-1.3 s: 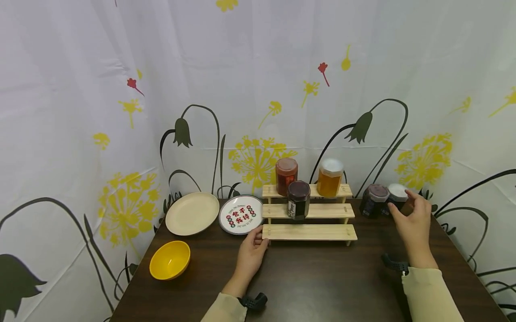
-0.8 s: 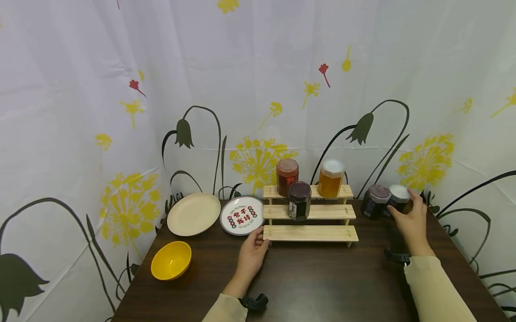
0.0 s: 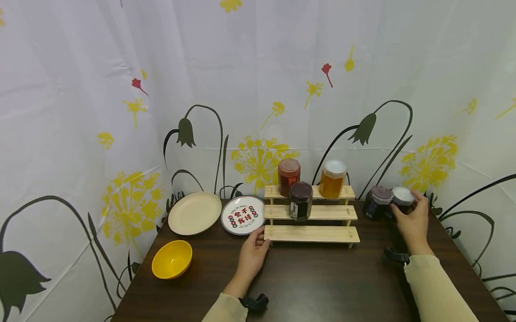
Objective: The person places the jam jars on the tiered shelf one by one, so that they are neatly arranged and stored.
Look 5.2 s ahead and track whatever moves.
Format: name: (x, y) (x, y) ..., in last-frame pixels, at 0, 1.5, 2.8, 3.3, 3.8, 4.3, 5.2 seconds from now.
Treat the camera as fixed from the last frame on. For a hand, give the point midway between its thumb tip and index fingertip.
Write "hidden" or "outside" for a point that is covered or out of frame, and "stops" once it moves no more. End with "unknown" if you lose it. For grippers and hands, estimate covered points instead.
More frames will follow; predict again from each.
dark jam jar with white lid: (400, 201) (406, 215) (368, 204) (346, 204) (339, 202) stops
right hand: (391, 197) (395, 211) (356, 201) (334, 202) (327, 203) stops

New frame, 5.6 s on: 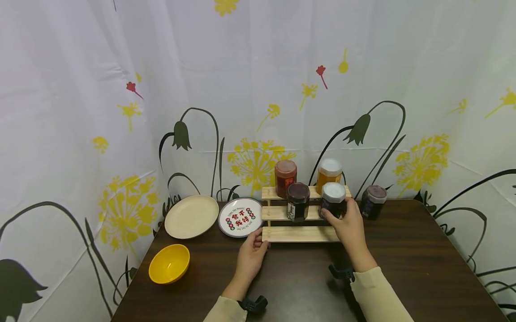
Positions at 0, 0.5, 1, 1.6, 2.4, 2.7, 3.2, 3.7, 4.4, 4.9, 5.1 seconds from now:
dark jam jar with purple lid: (373, 201) (373, 201) (373, 201) (373, 201) (369, 198) (371, 199) (370, 201) (368, 205) (373, 205) (367, 211) (359, 213)
right hand: (320, 205) (325, 203) (352, 196) (368, 189) (361, 192) (363, 194) (360, 198) (359, 202) (363, 203) (356, 209) (349, 212)

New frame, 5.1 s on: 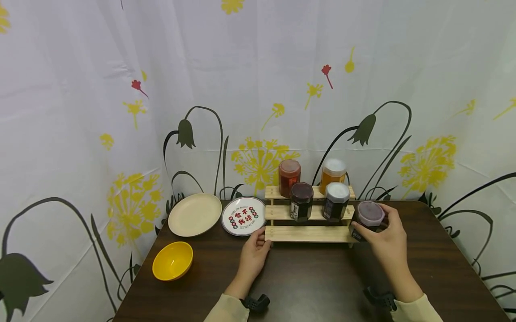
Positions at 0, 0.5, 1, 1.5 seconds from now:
dark jam jar with purple lid: (366, 220) (340, 228) (325, 230) (324, 227)
right hand: (353, 213) (325, 223) (311, 225) (311, 227)

